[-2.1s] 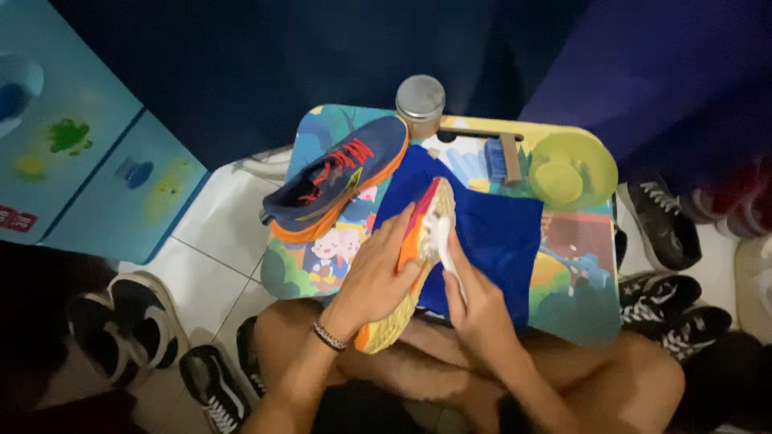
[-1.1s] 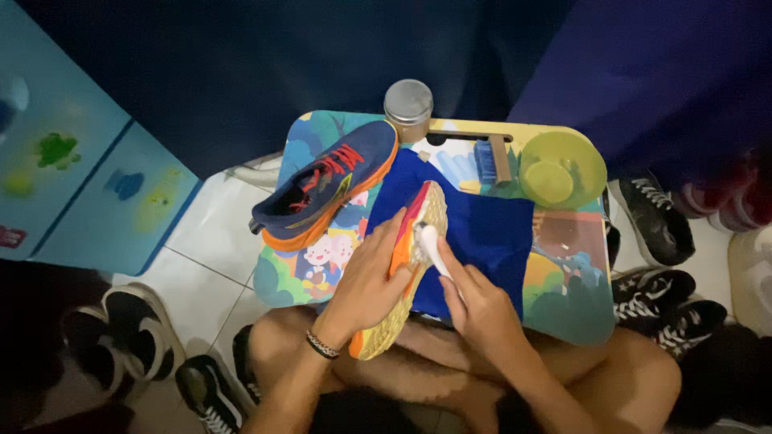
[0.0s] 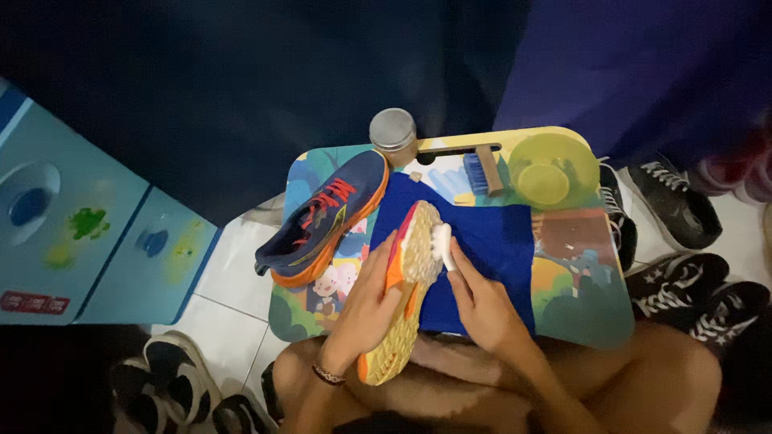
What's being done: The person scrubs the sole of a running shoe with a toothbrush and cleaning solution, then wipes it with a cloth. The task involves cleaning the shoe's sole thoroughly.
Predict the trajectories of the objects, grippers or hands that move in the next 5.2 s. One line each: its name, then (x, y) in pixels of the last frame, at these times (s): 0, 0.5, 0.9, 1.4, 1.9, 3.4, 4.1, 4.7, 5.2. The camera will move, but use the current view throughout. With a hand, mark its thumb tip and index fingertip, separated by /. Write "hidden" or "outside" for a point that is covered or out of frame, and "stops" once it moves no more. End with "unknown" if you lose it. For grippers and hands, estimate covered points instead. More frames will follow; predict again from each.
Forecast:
white cleaning brush: (452, 266) (445, 283) (454, 267) (479, 261) (476, 264) (457, 290) (467, 262) (457, 277) (454, 268)
right hand: (453, 281)/(454, 243) (449, 293)/(447, 252) (456, 276)/(453, 242) (478, 273)/(477, 239) (477, 272)/(478, 241) (459, 300)/(455, 267) (467, 271)/(464, 244) (459, 288)/(457, 257) (456, 279)/(455, 247)

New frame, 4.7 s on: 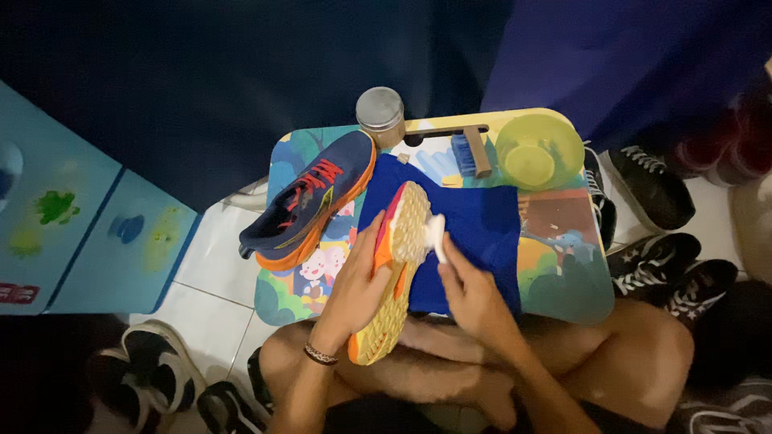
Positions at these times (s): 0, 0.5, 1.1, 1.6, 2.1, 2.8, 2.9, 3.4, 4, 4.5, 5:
white cleaning brush: (443, 257) (440, 248) (435, 264) (455, 240) (453, 258) (432, 259) (439, 221) (438, 218) (437, 259) (439, 239) (439, 224)
left hand: (385, 267)/(386, 210) (382, 266)/(383, 209) (382, 265)/(381, 210) (379, 266)/(381, 209) (379, 265)/(380, 210) (383, 267)/(382, 214) (385, 266)/(384, 212) (380, 262)/(383, 210) (382, 261)/(386, 208) (397, 265)/(383, 204) (408, 274)/(386, 204)
right hand: (445, 268)/(443, 237) (441, 259)/(441, 227) (436, 274)/(437, 235) (451, 247)/(449, 209) (445, 271)/(435, 226) (435, 268)/(427, 230) (440, 238)/(434, 202) (441, 228)/(435, 198) (443, 268)/(435, 235) (440, 253)/(433, 222) (443, 237)/(436, 210)

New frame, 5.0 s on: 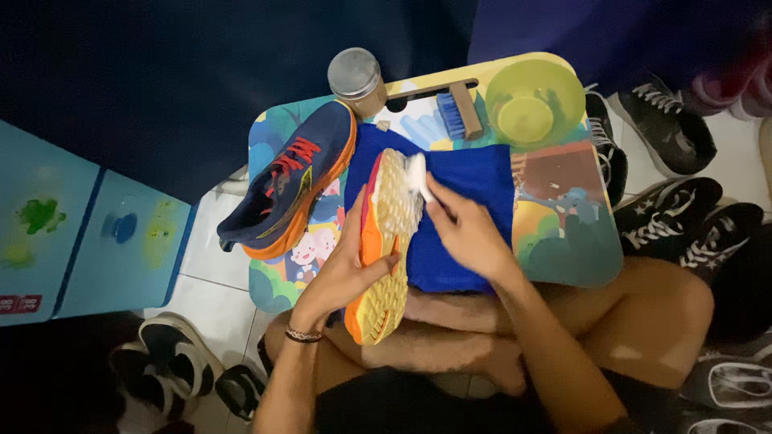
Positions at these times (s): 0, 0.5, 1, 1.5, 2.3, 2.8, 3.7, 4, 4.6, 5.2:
white cleaning brush: (431, 198) (429, 180) (431, 183) (437, 197) (427, 245) (432, 229) (414, 228) (415, 242) (436, 211) (433, 164)
left hand: (397, 256)/(368, 182) (393, 256)/(367, 186) (395, 252)/(367, 185) (393, 254)/(366, 187) (388, 252)/(359, 188) (405, 310)/(367, 262) (401, 333)/(376, 271) (404, 332)/(378, 271) stops
right hand: (435, 212)/(427, 183) (433, 192)/(424, 167) (436, 192)/(423, 171) (438, 205)/(427, 179) (430, 260)/(428, 223) (431, 239)/(431, 203) (413, 244)/(411, 203) (415, 255)/(413, 212) (435, 229)/(439, 181) (441, 170)/(415, 153)

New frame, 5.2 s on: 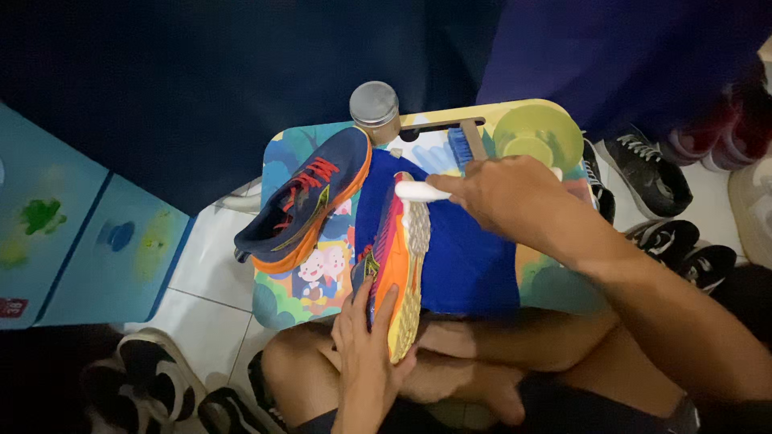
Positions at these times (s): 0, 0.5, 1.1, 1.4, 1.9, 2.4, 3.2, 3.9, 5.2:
white cleaning brush: (449, 192) (465, 228) (444, 270) (438, 231) (433, 250) (429, 262) (433, 258) (427, 240) (423, 237)
right hand: (456, 197)/(432, 180) (485, 226)/(448, 217) (446, 280)/(440, 250) (441, 236)/(434, 215) (439, 253)/(426, 234) (430, 263)/(423, 240) (433, 262)/(424, 242) (425, 246)/(419, 224) (423, 240)/(407, 214)

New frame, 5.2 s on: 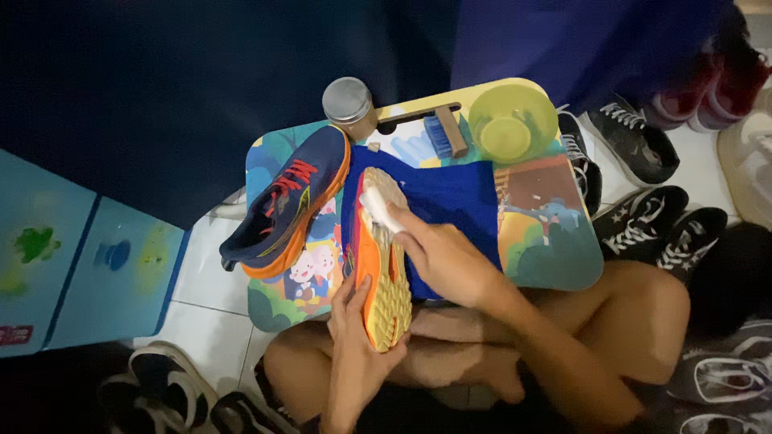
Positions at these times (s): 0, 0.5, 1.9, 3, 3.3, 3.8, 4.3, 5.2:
white cleaning brush: (402, 228) (425, 213) (460, 183) (453, 190) (450, 186) (463, 168) (464, 164) (445, 177)
left hand: (406, 341)/(368, 278) (385, 347)/(357, 281) (371, 301)/(354, 248) stops
right hand: (401, 232)/(385, 207) (425, 225)/(420, 205) (419, 174)/(438, 196) (418, 174)/(436, 191) (411, 175)/(430, 195) (425, 170)/(444, 183) (427, 167)/(439, 181) (410, 169)/(428, 187)

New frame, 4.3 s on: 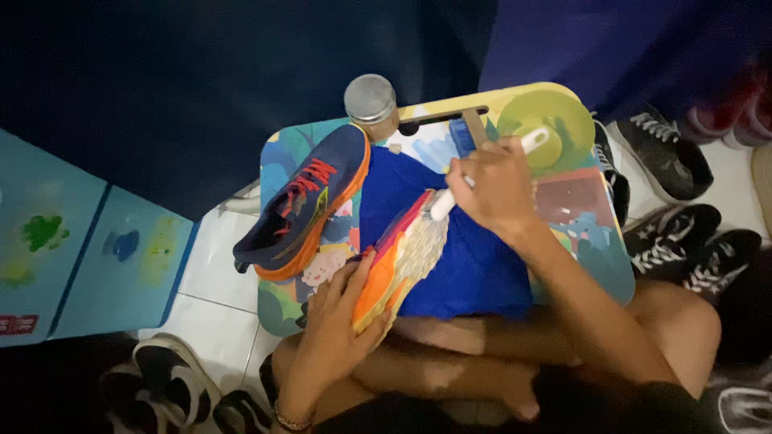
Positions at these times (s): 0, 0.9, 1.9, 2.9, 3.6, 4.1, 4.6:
white cleaning brush: (489, 172) (469, 186) (484, 161) (505, 146) (481, 180) (483, 183) (478, 186)
right hand: (450, 174)/(461, 189) (432, 175)/(450, 195) (445, 160)/(460, 176) (460, 144)/(470, 148) (439, 173)/(455, 193) (432, 185)/(456, 201) (425, 195)/(446, 214)

